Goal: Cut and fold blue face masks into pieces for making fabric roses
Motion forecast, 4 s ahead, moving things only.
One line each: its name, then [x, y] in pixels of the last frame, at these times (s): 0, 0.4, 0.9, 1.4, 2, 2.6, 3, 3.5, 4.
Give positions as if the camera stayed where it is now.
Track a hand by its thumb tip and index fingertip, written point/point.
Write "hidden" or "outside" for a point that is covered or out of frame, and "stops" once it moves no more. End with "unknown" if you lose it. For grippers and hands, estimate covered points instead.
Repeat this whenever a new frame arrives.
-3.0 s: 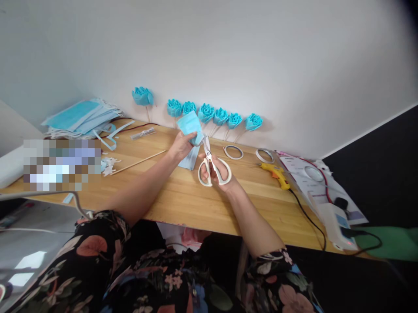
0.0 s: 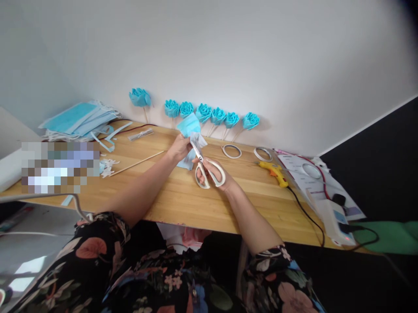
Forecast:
white-handled scissors: [202, 161] [207, 156] stops
right hand: [203, 159]/[193, 162] [208, 156]/[198, 157] stops

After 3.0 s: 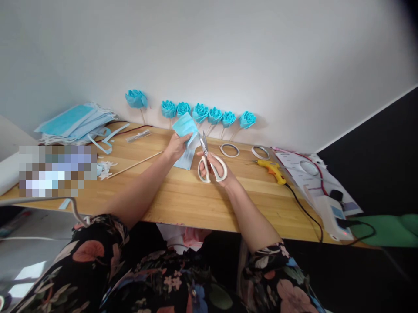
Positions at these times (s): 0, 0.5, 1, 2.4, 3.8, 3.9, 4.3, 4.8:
folded blue face mask piece: [187, 129] [187, 130] [188, 130] [193, 137] stops
left hand: [195, 133]/[191, 131] [195, 134]/[193, 131] [196, 134]/[193, 132] [201, 146]/[201, 138] [201, 142]/[201, 136] [198, 134]/[199, 134] [196, 130]/[196, 133] [196, 128]/[194, 133]
right hand: [207, 153]/[197, 155] [207, 153]/[197, 155] [207, 153]/[197, 155] [210, 152]/[199, 155] [206, 153]/[200, 154] [206, 153]/[201, 155] [206, 154]/[203, 165] [208, 154]/[199, 160]

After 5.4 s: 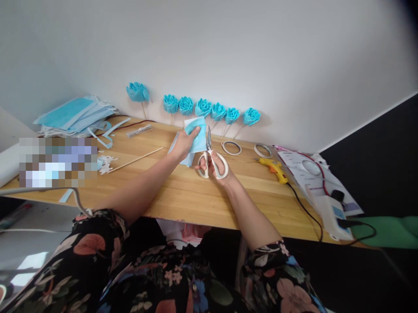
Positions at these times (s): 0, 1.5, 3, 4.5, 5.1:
white-handled scissors: [210, 152] [208, 152] [206, 153] [207, 153] [222, 144]
left hand: [200, 127]/[199, 131] [198, 126]/[197, 131] [196, 122]/[195, 125] [186, 118]/[190, 127] [188, 118]/[193, 127]
right hand: [213, 150]/[205, 161] [208, 149]/[202, 156] [210, 151]/[196, 153] [213, 149]/[195, 153] [219, 146]/[210, 142]

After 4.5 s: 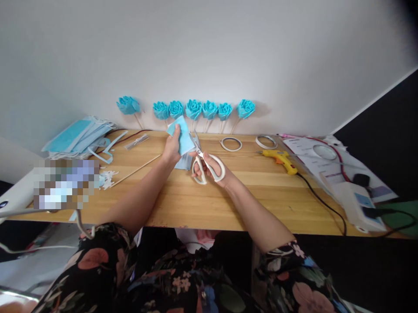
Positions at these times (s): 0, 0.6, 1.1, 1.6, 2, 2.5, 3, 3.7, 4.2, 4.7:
white-handled scissors: [201, 155] [214, 144] [215, 145] [227, 139] [226, 140] [221, 141] [209, 151] [209, 152] [214, 146] [209, 152]
folded blue face mask piece: [182, 136] [182, 136] [198, 145] [212, 147] [209, 145] [198, 137] [189, 130] [197, 138] [201, 124] [190, 136]
left hand: [177, 122]/[183, 131] [179, 122]/[187, 130] [199, 132]/[202, 137] [210, 152]/[212, 135] [209, 146]/[207, 143] [191, 128]/[188, 128] [182, 123]/[183, 121] [193, 128]/[196, 130] [192, 130]/[193, 127] [189, 123]/[205, 133]
right hand: [204, 150]/[190, 156] [210, 147]/[203, 143] [204, 151]/[207, 140] [214, 143]/[219, 134] [213, 143]/[218, 133] [218, 137]/[212, 140] [214, 141]/[198, 153] [213, 141]/[199, 153] [215, 140]/[204, 146] [216, 146]/[198, 154]

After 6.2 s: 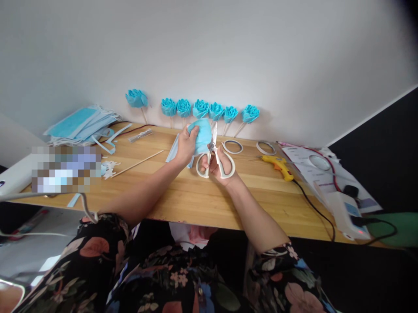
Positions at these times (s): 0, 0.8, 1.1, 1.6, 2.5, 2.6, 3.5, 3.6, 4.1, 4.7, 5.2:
left hand: [198, 125]/[197, 130] [198, 127]/[197, 130] [198, 128]/[197, 131] [194, 119]/[201, 126] [199, 123]/[199, 129] [202, 127]/[200, 130] [201, 131]/[197, 126] [203, 134]/[198, 127] [205, 136]/[201, 131] [206, 137]/[200, 131] [203, 129]/[200, 134]
right hand: [217, 142]/[204, 149] [217, 143]/[203, 149] [217, 147]/[203, 149] [217, 145]/[209, 148] [207, 148]/[206, 161] [208, 148]/[206, 161] [208, 150]/[204, 162] [210, 149]/[203, 156] [213, 147]/[204, 152] [213, 148]/[205, 152] [210, 149]/[206, 155]

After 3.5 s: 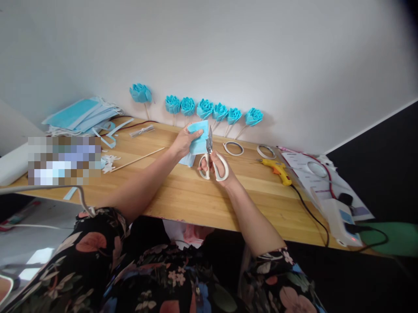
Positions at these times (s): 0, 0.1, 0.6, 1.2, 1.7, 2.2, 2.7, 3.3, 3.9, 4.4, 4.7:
left hand: [205, 131]/[200, 125] [207, 134]/[202, 127] [209, 136]/[204, 131] [210, 137]/[203, 131] [206, 129]/[203, 133] [206, 127]/[202, 135] unknown
right hand: [212, 150]/[206, 161] [214, 149]/[205, 156] [217, 147]/[206, 152] [216, 148]/[207, 152] [213, 149]/[208, 155] [216, 149]/[204, 151] [215, 150]/[205, 164] [212, 151]/[198, 155] [214, 150]/[198, 153] [220, 147]/[203, 148] [214, 152]/[197, 154]

